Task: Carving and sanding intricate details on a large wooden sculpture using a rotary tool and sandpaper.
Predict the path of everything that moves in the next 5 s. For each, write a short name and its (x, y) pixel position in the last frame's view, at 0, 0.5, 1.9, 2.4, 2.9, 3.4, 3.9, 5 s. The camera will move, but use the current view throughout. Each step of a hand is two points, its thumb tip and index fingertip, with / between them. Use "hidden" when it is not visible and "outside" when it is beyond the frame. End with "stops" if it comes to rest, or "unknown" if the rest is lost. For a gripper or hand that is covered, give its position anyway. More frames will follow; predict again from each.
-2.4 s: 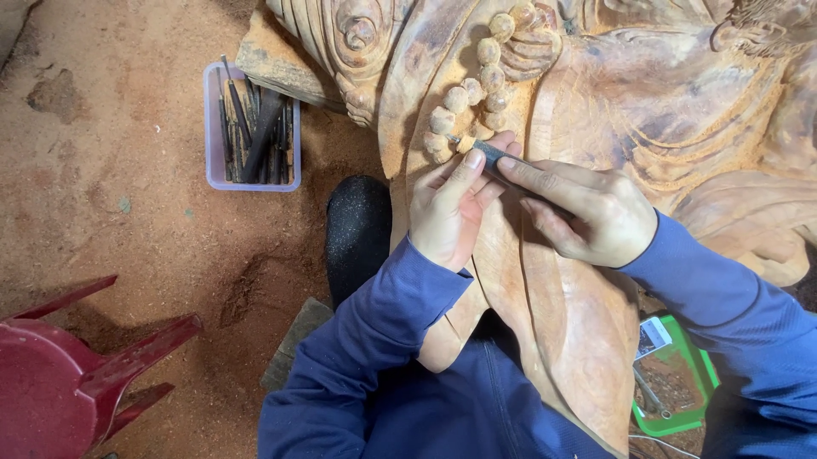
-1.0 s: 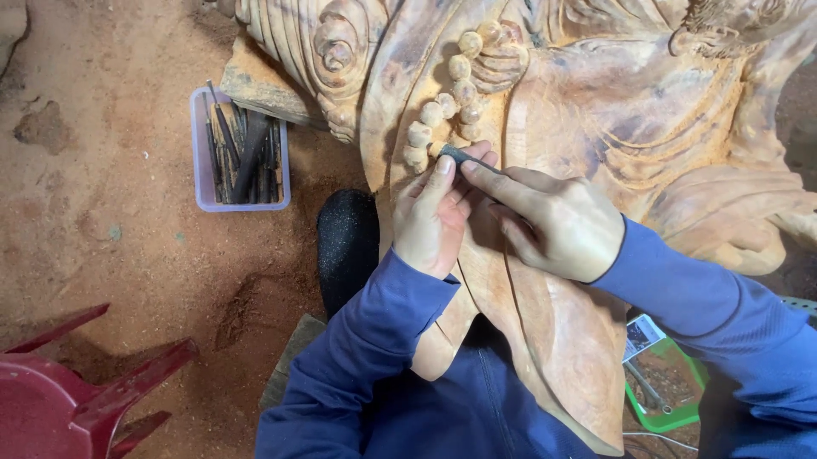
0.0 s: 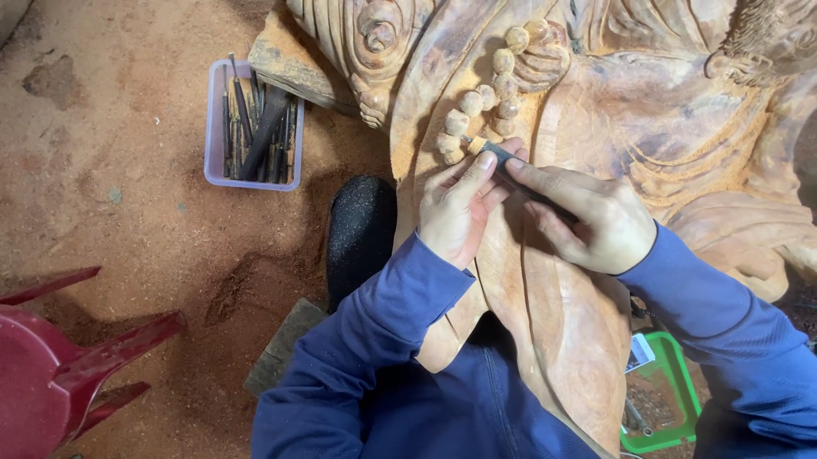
right hand: (529, 204)/(506, 168) (528, 201)/(506, 169) (530, 200)/(507, 169) (550, 196)/(518, 161) (548, 197)/(516, 161) (556, 193)/(514, 153) (556, 191)/(507, 150) (531, 211)/(515, 150)

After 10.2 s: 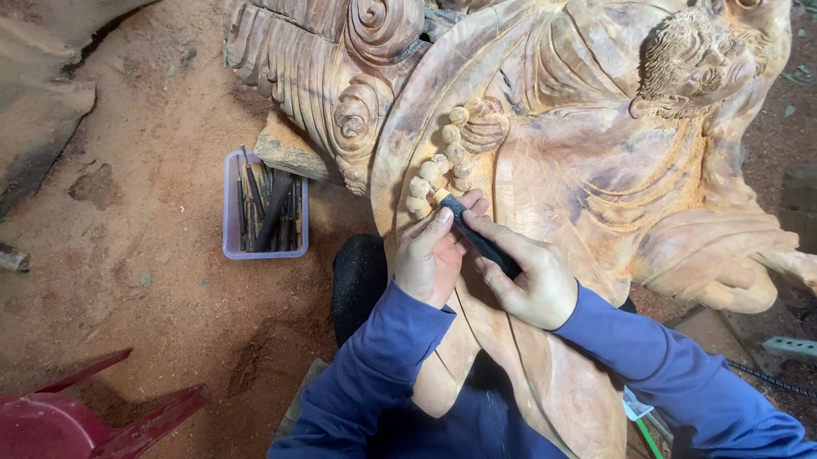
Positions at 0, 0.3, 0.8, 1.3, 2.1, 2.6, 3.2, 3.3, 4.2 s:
dark handheld rotary carving tool: (483, 240) (480, 244) (470, 247) (466, 253) (509, 228) (486, 224) stops
left hand: (452, 208)/(469, 193) (453, 214)/(469, 196) (445, 212)/(460, 198) (446, 217)/(464, 201) (476, 210)/(485, 195) (453, 200)/(462, 191) (451, 203)/(461, 190) (454, 204)/(462, 190) (459, 205)/(467, 190)
right hand: (477, 257)/(461, 214) (476, 266)/(464, 224) (463, 274)/(451, 216) (463, 281)/(450, 221) (515, 251)/(490, 219) (492, 243)/(463, 208) (497, 244)/(468, 211) stops

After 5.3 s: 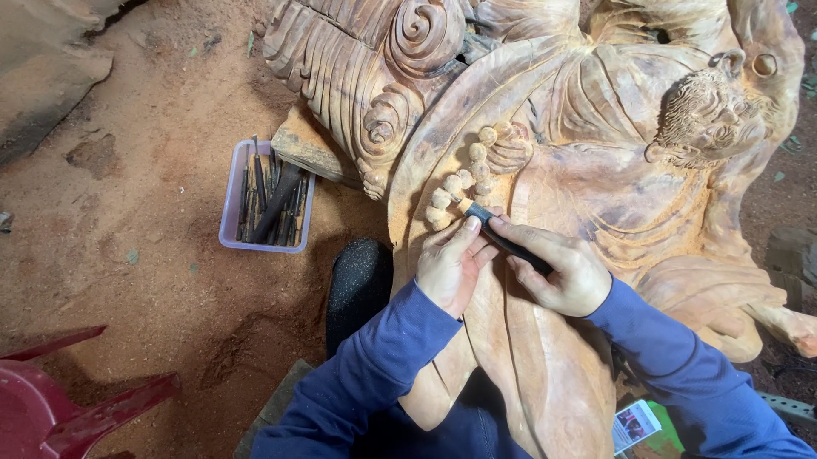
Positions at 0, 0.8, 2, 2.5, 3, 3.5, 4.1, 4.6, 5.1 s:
dark handheld rotary carving tool: (508, 241) (519, 237) (496, 249) (495, 247) (492, 248) (494, 248) (494, 248) (496, 248) (509, 243)
left hand: (479, 214)/(485, 203) (481, 215)/(489, 208) (476, 214)/(496, 215) (481, 211)/(495, 216) (473, 215)/(487, 213) (477, 215)/(488, 213) (478, 217)/(488, 215) (481, 216)/(489, 212) (492, 210)/(501, 210)
right hand: (512, 255)/(493, 224) (523, 254)/(496, 225) (492, 277)/(493, 222) (488, 271)/(490, 215) (490, 271)/(494, 216) (494, 273)/(496, 218) (497, 276)/(497, 219) (498, 277)/(499, 219) (507, 277)/(508, 219)

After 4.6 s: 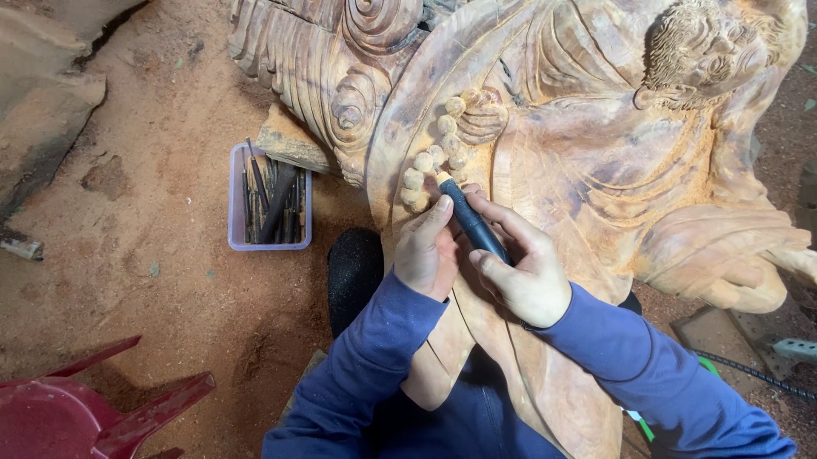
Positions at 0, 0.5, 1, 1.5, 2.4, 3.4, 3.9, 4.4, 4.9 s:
dark handheld rotary carving tool: (472, 223) (483, 217) (485, 205) (486, 210) (471, 215) (466, 241) (455, 235) stops
left hand: (453, 193)/(462, 187) (460, 185)/(470, 184) (457, 184)/(467, 181) (457, 185)/(466, 181) (447, 186)/(454, 182) (449, 205)/(462, 195) (438, 203)/(460, 193) stops
right hand: (477, 253)/(471, 193) (486, 252)/(481, 191) (497, 238)/(480, 181) (496, 243)/(480, 185) (476, 241)/(464, 188) (465, 284)/(465, 214) (452, 270)/(456, 205) stops

